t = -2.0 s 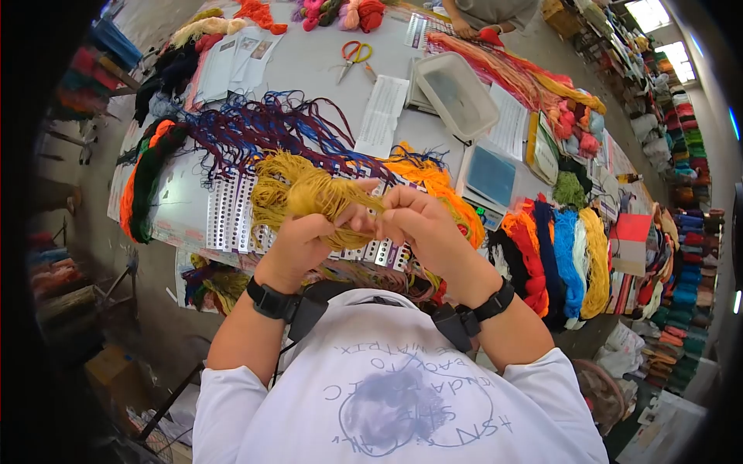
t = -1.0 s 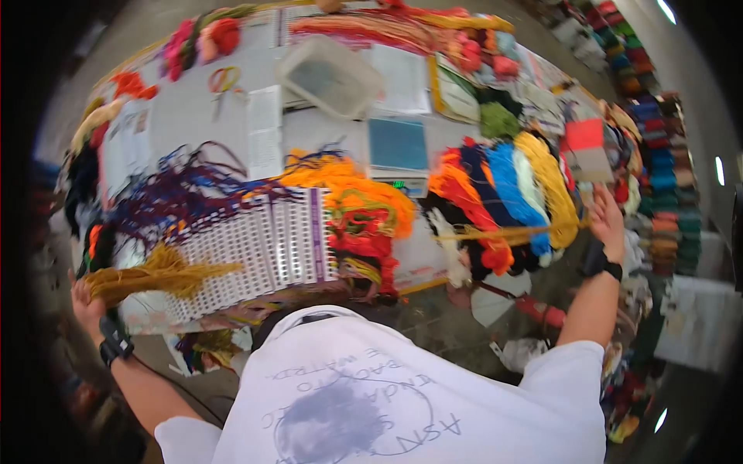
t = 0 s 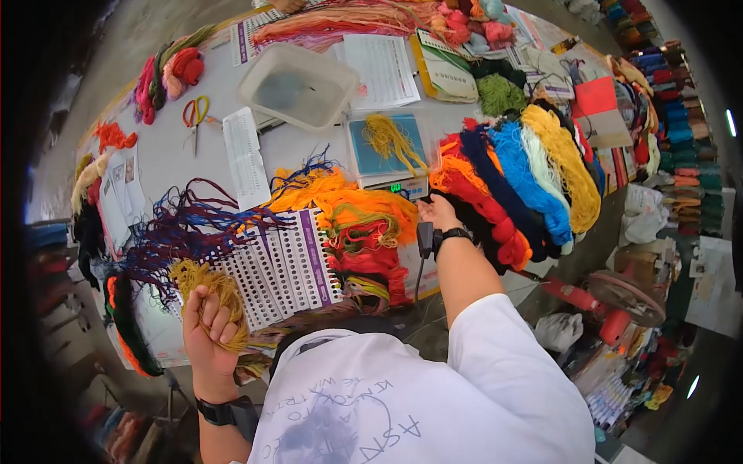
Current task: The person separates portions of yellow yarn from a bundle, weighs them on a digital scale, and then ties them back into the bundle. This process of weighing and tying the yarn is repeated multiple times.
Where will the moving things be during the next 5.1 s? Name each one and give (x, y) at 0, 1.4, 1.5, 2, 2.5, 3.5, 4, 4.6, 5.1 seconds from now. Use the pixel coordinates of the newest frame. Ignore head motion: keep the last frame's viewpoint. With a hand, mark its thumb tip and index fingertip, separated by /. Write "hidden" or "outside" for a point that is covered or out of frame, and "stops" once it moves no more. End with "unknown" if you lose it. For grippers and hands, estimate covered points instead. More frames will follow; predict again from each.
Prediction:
mustard yellow yarn bundle: (211, 299) (184, 337) (176, 350) (161, 379) (160, 381) (159, 374) (171, 385) (170, 383) (171, 373)
thin bunch of mustard yellow yarn strands: (392, 142) (282, 284) (218, 338) (193, 369) (187, 366) (332, 219) (169, 371) hidden hidden
left hand: (194, 294)/(202, 291) (221, 322)/(239, 302) (196, 332)/(211, 306) (189, 385)/(178, 337) (191, 392)/(178, 336) (160, 362)/(161, 342) (165, 368)/(160, 354) (170, 371)/(175, 357) (202, 383)/(196, 349)
right hand: (428, 192)/(425, 193) (242, 335)/(239, 324) (228, 352)/(228, 340) (210, 379)/(212, 377) (210, 384)/(211, 379) (420, 130)/(411, 137) (160, 363)/(171, 360) (218, 381)/(214, 370) (212, 367)/(215, 362)

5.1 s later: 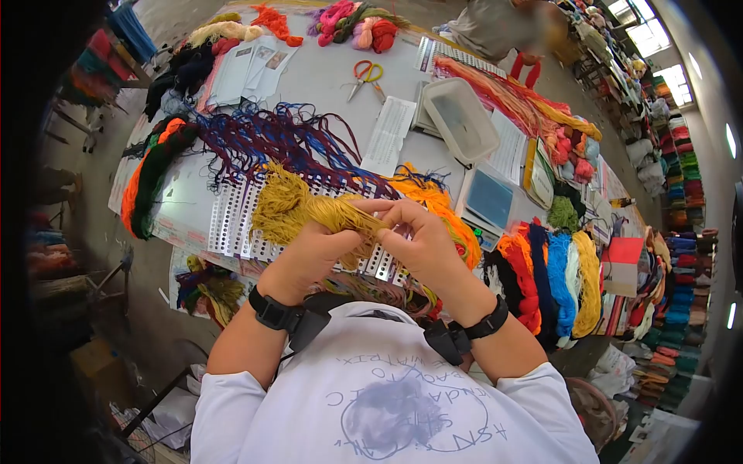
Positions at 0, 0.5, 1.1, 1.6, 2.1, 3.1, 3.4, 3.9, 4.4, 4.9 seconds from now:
mustard yellow yarn bundle: (306, 211) (305, 208) (304, 215) (230, 192) (360, 181) (414, 212) (417, 216) (420, 210) (345, 196) (310, 209)
thin bunch of mustard yellow yarn strands: hidden hidden (493, 230) (534, 299) (615, 234) (497, 200) (496, 200) (502, 200) (444, 214) (392, 230)
left hand: (363, 239)/(384, 209) (337, 232)/(371, 191) (201, 186)/(212, 194) (128, 137)/(138, 123) (299, 134)/(331, 106) (403, 199)/(412, 207) (405, 199)/(413, 207) (412, 197)/(422, 206) (412, 214)/(422, 200) (388, 245)/(405, 210)
right hand: (381, 234)/(386, 233) (372, 234)/(373, 228) (550, 219)/(546, 219) (619, 310)/(615, 309) (674, 228)/(667, 223) (506, 252)/(503, 251) (504, 243)/(504, 241) (507, 235)/(505, 236) (424, 238)/(417, 238) (401, 252)/(399, 257)

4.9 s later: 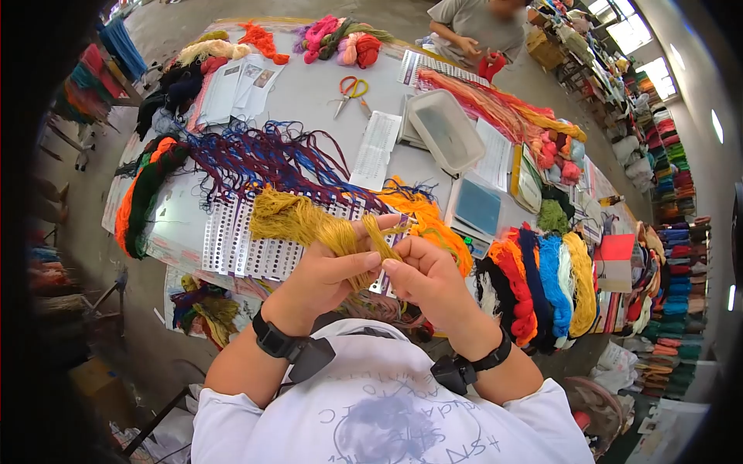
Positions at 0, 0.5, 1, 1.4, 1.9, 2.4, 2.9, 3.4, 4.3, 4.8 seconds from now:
mustard yellow yarn bundle: (302, 223) (304, 229) (305, 224) (294, 215) (312, 221) (313, 212) (314, 211) (308, 212) (315, 208) (315, 209)
thin bunch of mustard yellow yarn strands: (381, 240) (384, 241) (386, 237) (433, 218) (419, 201) hidden hidden hidden hidden hidden
left hand: (378, 254)/(393, 220) (379, 261)/(396, 221) (374, 252)/(394, 216) (359, 244)/(392, 233) (336, 202)/(363, 182) (315, 197)/(342, 177) (344, 189)/(404, 185) (377, 229)/(390, 199) (375, 220)/(380, 179) (362, 230)/(379, 191)
right hand: (391, 261)/(390, 266) (402, 262)/(397, 265) (391, 260)/(388, 262) (493, 190)/(488, 193) (429, 167)/(410, 172) (371, 218)/(370, 232) (373, 241)/(380, 226) (382, 231)/(385, 232) (384, 224)/(382, 225) (395, 213)/(391, 212)

